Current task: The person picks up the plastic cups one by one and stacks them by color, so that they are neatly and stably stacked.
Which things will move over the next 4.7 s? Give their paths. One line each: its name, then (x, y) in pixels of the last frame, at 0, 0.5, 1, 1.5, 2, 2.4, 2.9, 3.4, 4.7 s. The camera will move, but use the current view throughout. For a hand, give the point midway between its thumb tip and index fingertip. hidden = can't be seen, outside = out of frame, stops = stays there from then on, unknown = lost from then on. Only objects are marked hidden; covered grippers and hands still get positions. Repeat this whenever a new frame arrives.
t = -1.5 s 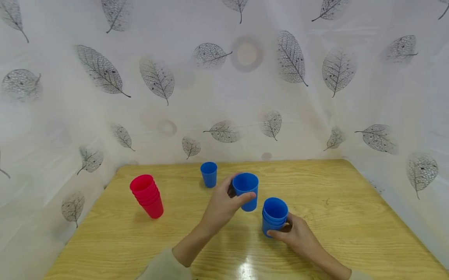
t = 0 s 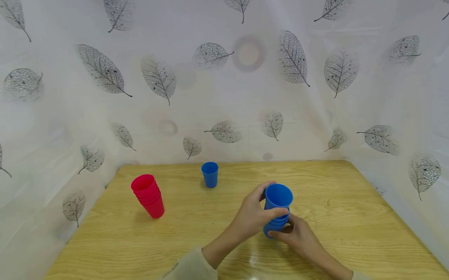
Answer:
left hand: (282, 194) (283, 198) (274, 195) (252, 189) (230, 184) (214, 182) (201, 176) (202, 172) (209, 171)

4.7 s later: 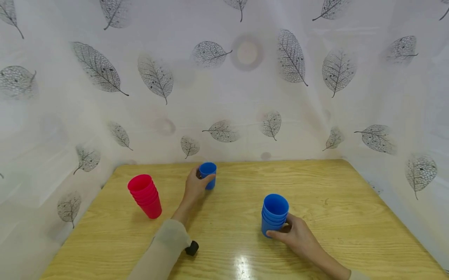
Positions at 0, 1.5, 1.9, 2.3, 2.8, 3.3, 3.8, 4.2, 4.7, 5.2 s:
blue plastic cup: (208, 175) (219, 183) (226, 184) (240, 184) (258, 182) (272, 184) (277, 192) (276, 197) (276, 201) (277, 204)
left hand: (207, 170) (219, 177) (227, 178) (241, 178) (259, 175) (274, 177) (279, 187) (279, 193) (277, 197) (277, 199)

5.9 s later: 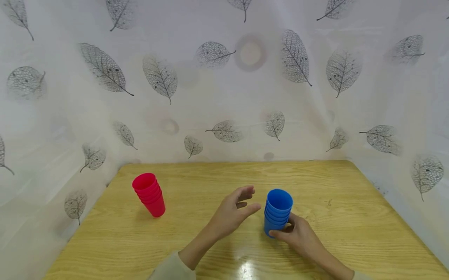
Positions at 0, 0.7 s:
blue plastic cup: (279, 203) (282, 191)
stack of blue plastic cups: (276, 220) (279, 207)
left hand: (258, 196) (239, 198)
right hand: (272, 225) (275, 212)

